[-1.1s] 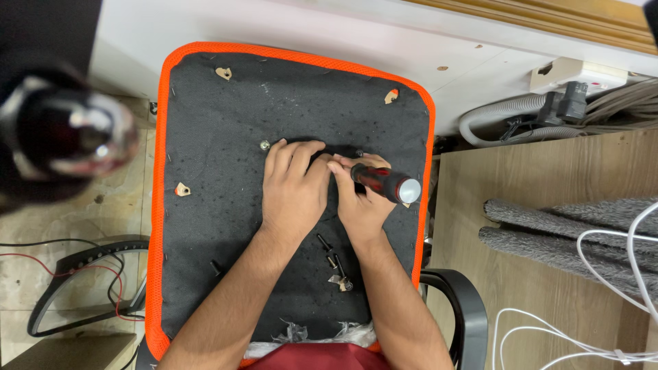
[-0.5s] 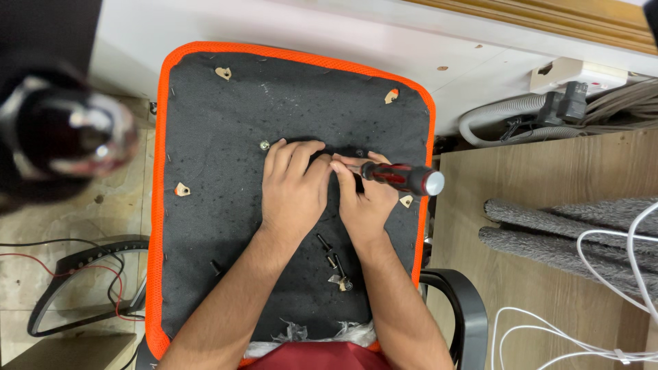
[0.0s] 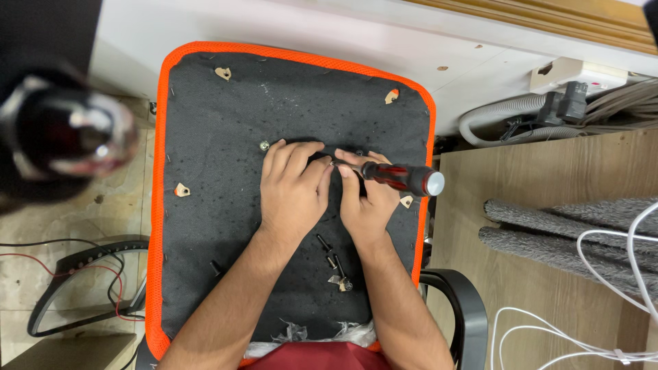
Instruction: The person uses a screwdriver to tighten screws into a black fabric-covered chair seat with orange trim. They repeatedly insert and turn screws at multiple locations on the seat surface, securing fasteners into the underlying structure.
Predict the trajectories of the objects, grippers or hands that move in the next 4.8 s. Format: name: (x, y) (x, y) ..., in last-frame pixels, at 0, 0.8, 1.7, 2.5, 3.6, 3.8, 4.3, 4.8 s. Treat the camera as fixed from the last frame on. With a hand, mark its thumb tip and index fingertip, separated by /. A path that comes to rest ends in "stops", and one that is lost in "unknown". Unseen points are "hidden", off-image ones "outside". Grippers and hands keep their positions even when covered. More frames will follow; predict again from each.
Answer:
red and black screwdriver: (391, 176) (385, 190) (388, 188) (390, 186) (348, 133) (328, 138) (331, 141) (413, 195)
right hand: (343, 165)/(343, 158) (339, 166)/(344, 166) (346, 169)/(344, 152) (348, 169)/(345, 163) (353, 175)/(352, 176) (337, 174)/(341, 180) (342, 180)/(345, 183) (365, 182)/(359, 172)

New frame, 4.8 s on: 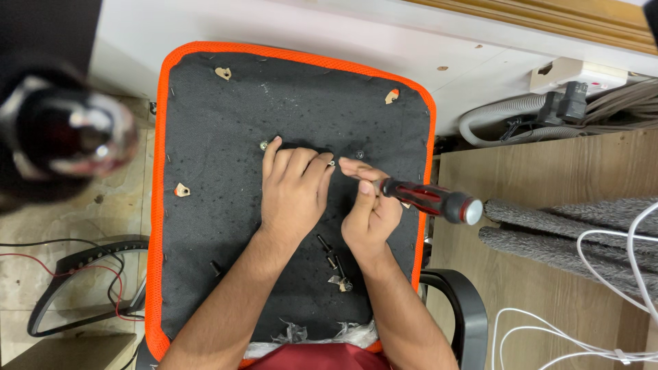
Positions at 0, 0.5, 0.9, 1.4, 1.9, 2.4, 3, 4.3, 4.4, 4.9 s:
red and black screwdriver: (413, 195) (393, 171) (377, 173) (378, 167) (377, 159) (376, 161) (379, 162) (379, 160) stops
right hand: (366, 182)/(360, 173) (353, 162)/(344, 156) (339, 161)/(342, 158) (363, 178)/(422, 130) (359, 164)/(387, 141) (380, 151)/(413, 148) (375, 164)/(405, 151) (379, 168)/(387, 147) (375, 153)/(398, 140) (370, 155)/(401, 146)

